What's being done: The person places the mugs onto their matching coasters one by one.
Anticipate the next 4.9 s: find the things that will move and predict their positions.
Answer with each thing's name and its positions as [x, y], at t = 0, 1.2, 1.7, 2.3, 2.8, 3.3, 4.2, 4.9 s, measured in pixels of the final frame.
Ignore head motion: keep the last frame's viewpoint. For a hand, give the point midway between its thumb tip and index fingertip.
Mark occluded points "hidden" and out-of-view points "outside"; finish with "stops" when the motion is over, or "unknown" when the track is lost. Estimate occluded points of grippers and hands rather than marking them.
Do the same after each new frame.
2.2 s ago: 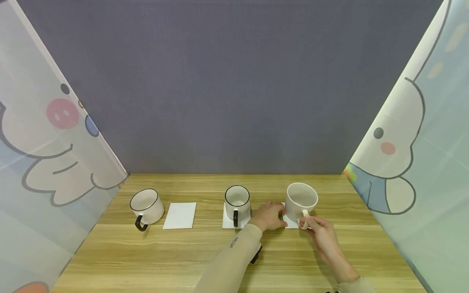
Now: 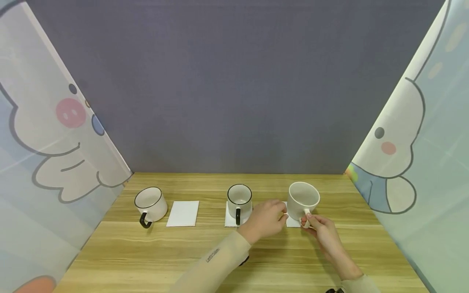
left hand: [287, 219] [247, 215] [224, 211] [199, 205] [180, 204] [159, 205] [136, 212] [136, 215]

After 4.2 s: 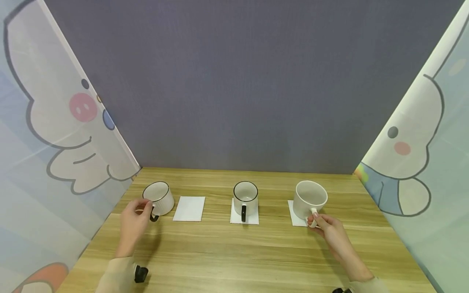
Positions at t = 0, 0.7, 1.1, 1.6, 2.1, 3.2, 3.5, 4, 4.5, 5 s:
left hand: [144, 206] [143, 209] [148, 213] stops
right hand: [314, 220] [314, 220] [314, 220] [314, 220] [317, 220] [315, 213] [307, 213] [295, 210] [286, 204] [272, 200]

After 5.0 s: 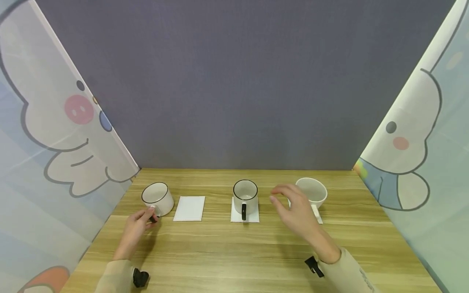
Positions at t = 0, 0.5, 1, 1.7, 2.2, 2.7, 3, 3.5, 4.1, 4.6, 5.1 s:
right hand: [272, 199] [258, 195] [241, 193] [226, 195] [218, 192] [210, 189] [207, 190] [201, 194] [197, 200] [196, 209] [196, 215]

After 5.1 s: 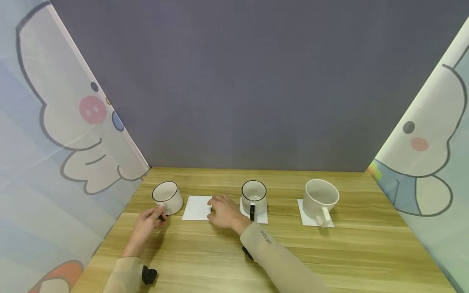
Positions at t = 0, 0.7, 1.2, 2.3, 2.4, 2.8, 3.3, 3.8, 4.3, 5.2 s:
wide white mug with black rim and handle: [168, 199] [168, 199] [168, 199] [168, 199] [168, 199] [168, 199] [170, 196] [173, 194] [180, 195] [190, 196]
left hand: [158, 214] [159, 214] [159, 214] [158, 213] [159, 213] [158, 214] [159, 212] [163, 211] [170, 212] [181, 213]

